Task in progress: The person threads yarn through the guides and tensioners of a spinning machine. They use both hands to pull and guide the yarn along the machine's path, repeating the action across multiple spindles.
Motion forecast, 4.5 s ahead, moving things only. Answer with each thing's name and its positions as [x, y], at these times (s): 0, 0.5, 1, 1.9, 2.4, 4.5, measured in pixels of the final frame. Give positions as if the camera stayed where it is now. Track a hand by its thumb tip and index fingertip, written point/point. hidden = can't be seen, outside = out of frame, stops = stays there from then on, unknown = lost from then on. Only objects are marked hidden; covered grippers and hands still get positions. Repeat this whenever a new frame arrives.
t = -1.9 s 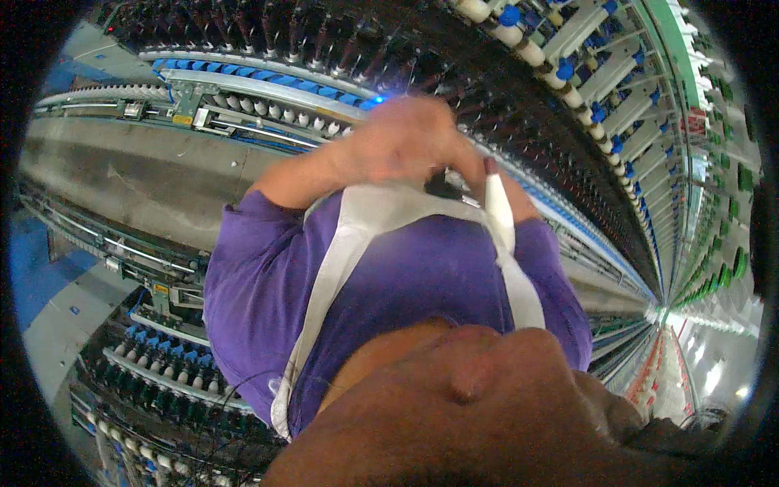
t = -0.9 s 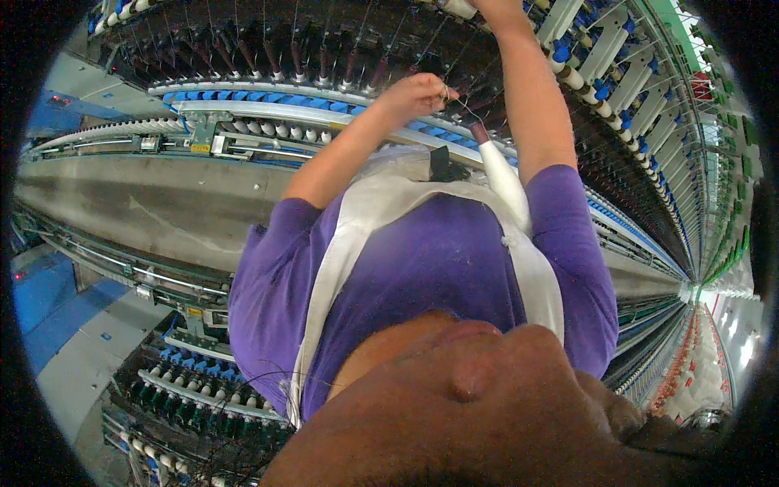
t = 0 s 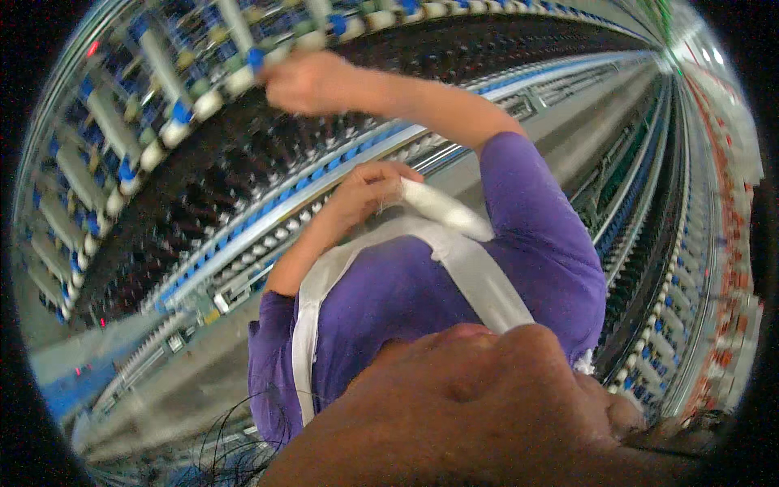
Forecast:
full white yarn bobbin: [441, 207] [527, 225] [587, 202] [652, 140] [625, 90] hidden
left hand: [399, 183]/[402, 191] [504, 143]/[503, 148] [540, 113]/[539, 116] [653, 136]/[649, 139] [626, 86]/[619, 83] [638, 70]/[637, 70]
right hand: [287, 100]/[289, 93] [461, 166]/[460, 155] [565, 131]/[563, 133] [609, 119]/[608, 120] [623, 147]/[624, 148] [646, 92]/[646, 93]

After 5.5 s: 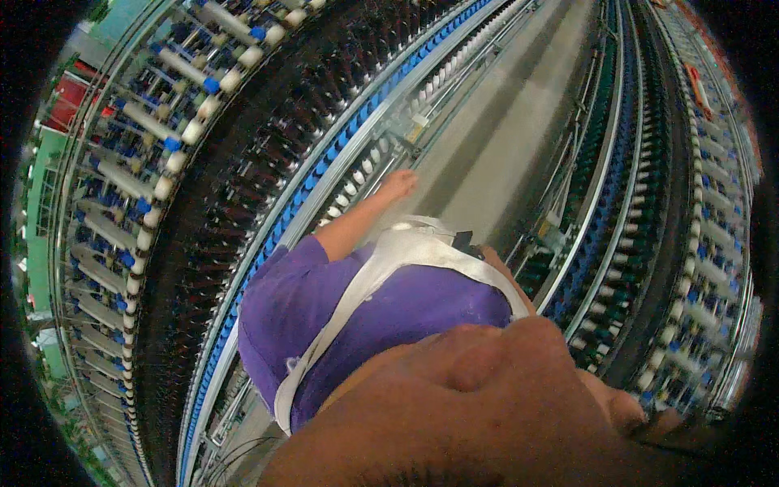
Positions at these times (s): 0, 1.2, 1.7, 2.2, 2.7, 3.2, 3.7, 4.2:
left hand: [416, 177]/[415, 179] outside [556, 151]/[554, 153] [461, 65]/[455, 68] [403, 8]/[408, 11] [396, 12]/[400, 12] [406, 8]/[405, 10] [473, 90]/[456, 97]
right hand: [472, 252]/[473, 250] [519, 94]/[519, 95] [487, 29]/[485, 31] [437, 30]/[437, 30] [493, 55]/[491, 57] [520, 79]/[518, 81] [508, 72]/[503, 72] outside

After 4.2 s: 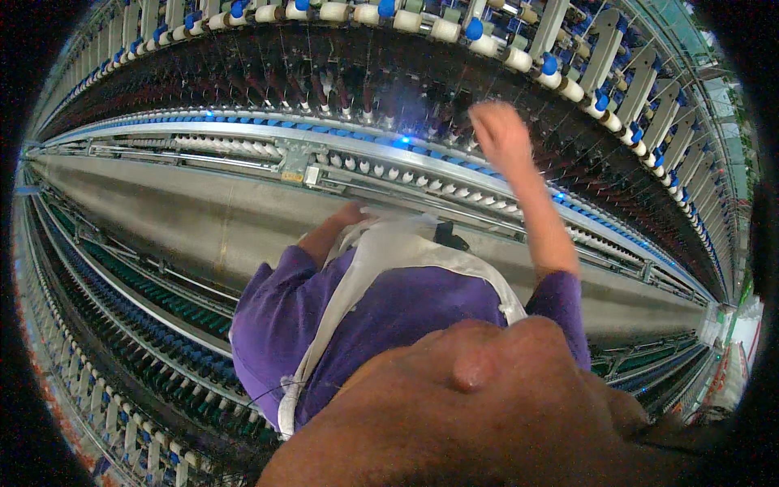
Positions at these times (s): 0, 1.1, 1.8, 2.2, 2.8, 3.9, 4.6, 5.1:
nearly empty maroon bobbin tube: hidden hidden hidden hidden [411, 109] [377, 135] [387, 148] [385, 153]
left hand: [372, 219]/[365, 204] [408, 128]/[409, 120] [423, 90]/[421, 93] [421, 90]/[418, 86] [398, 148]/[393, 141] [352, 117]/[373, 114] [363, 119]/[369, 125] [370, 125]/[369, 126]
right hand: [475, 122]/[475, 112] [441, 177]/[440, 172] [450, 254]/[446, 248] [455, 268]/[451, 262] [457, 317]/[455, 314] [418, 177]/[415, 167] [415, 176]/[418, 181] [403, 169]/[404, 174]

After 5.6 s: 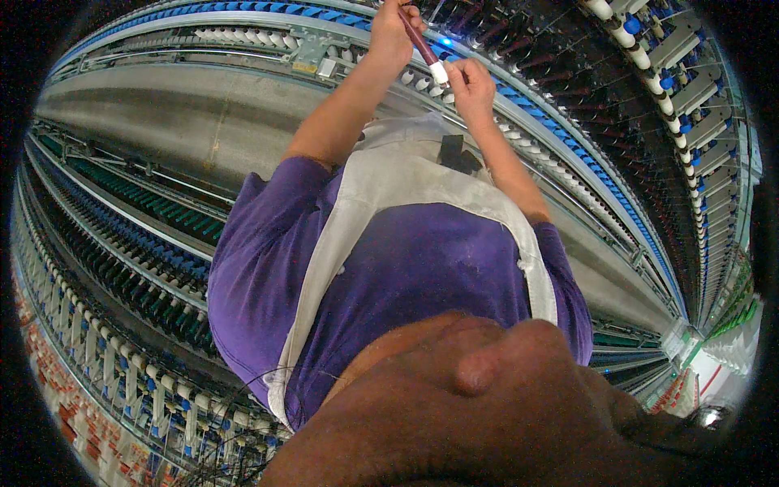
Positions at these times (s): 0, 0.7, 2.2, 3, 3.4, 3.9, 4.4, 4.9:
nearly empty maroon bobbin tube: [420, 44] [408, 55] [264, 60] outside outside outside stops
thin white yarn strand: hidden hidden hidden [427, 16] [450, 15] [469, 5] outside hidden
left hand: outside/[404, 3] [407, 13]/[405, 17] [272, 49]/[269, 54] outside outside [452, 11]/[436, 10] [444, 12]/[433, 16] [395, 86]/[391, 85]
right hand: [451, 66]/[453, 68] [424, 83]/[430, 83] [410, 43]/[428, 27] [436, 30]/[429, 38] [461, 20]/[453, 25] outside outside [426, 39]/[432, 41]

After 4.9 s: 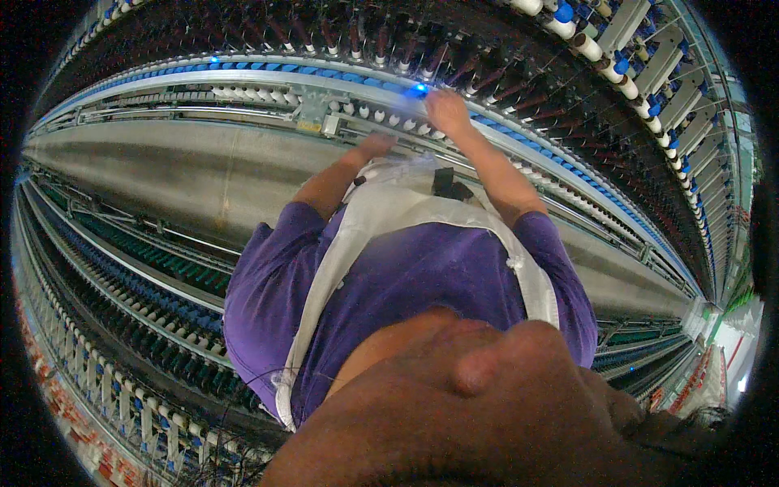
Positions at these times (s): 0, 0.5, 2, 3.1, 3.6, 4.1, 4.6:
left hand: [402, 140]/[397, 138] [478, 51]/[484, 58] [402, 146]/[401, 145] [424, 200]/[422, 192] [420, 213]/[418, 200] [439, 212]/[436, 203] [506, 232]/[506, 221]
right hand: [430, 97]/[435, 98] outside [470, 187]/[470, 181] [439, 224]/[438, 223] [449, 235]/[448, 232] [532, 250]/[528, 240] [517, 258]/[512, 249]

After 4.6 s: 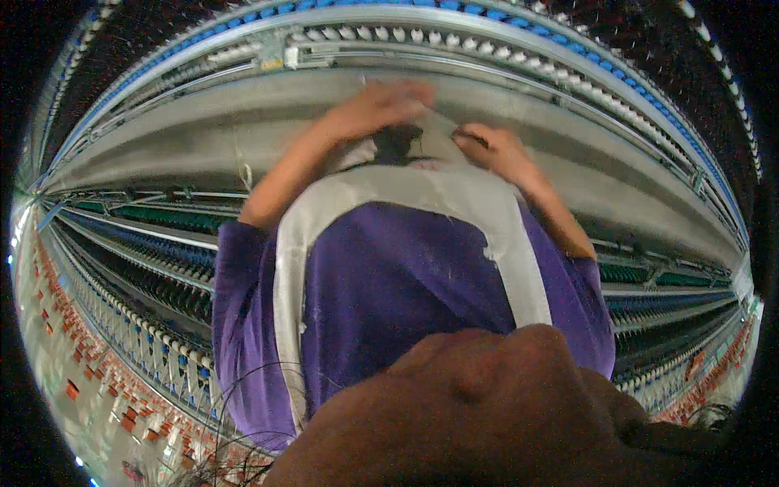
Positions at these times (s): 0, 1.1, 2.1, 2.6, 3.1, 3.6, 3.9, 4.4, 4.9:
left hand: [417, 110]/[430, 99] [401, 13]/[421, 10] outside outside outside outside outside outside outside
right hand: [462, 147]/[459, 137] [426, 43]/[433, 32] outside outside outside outside outside outside outside

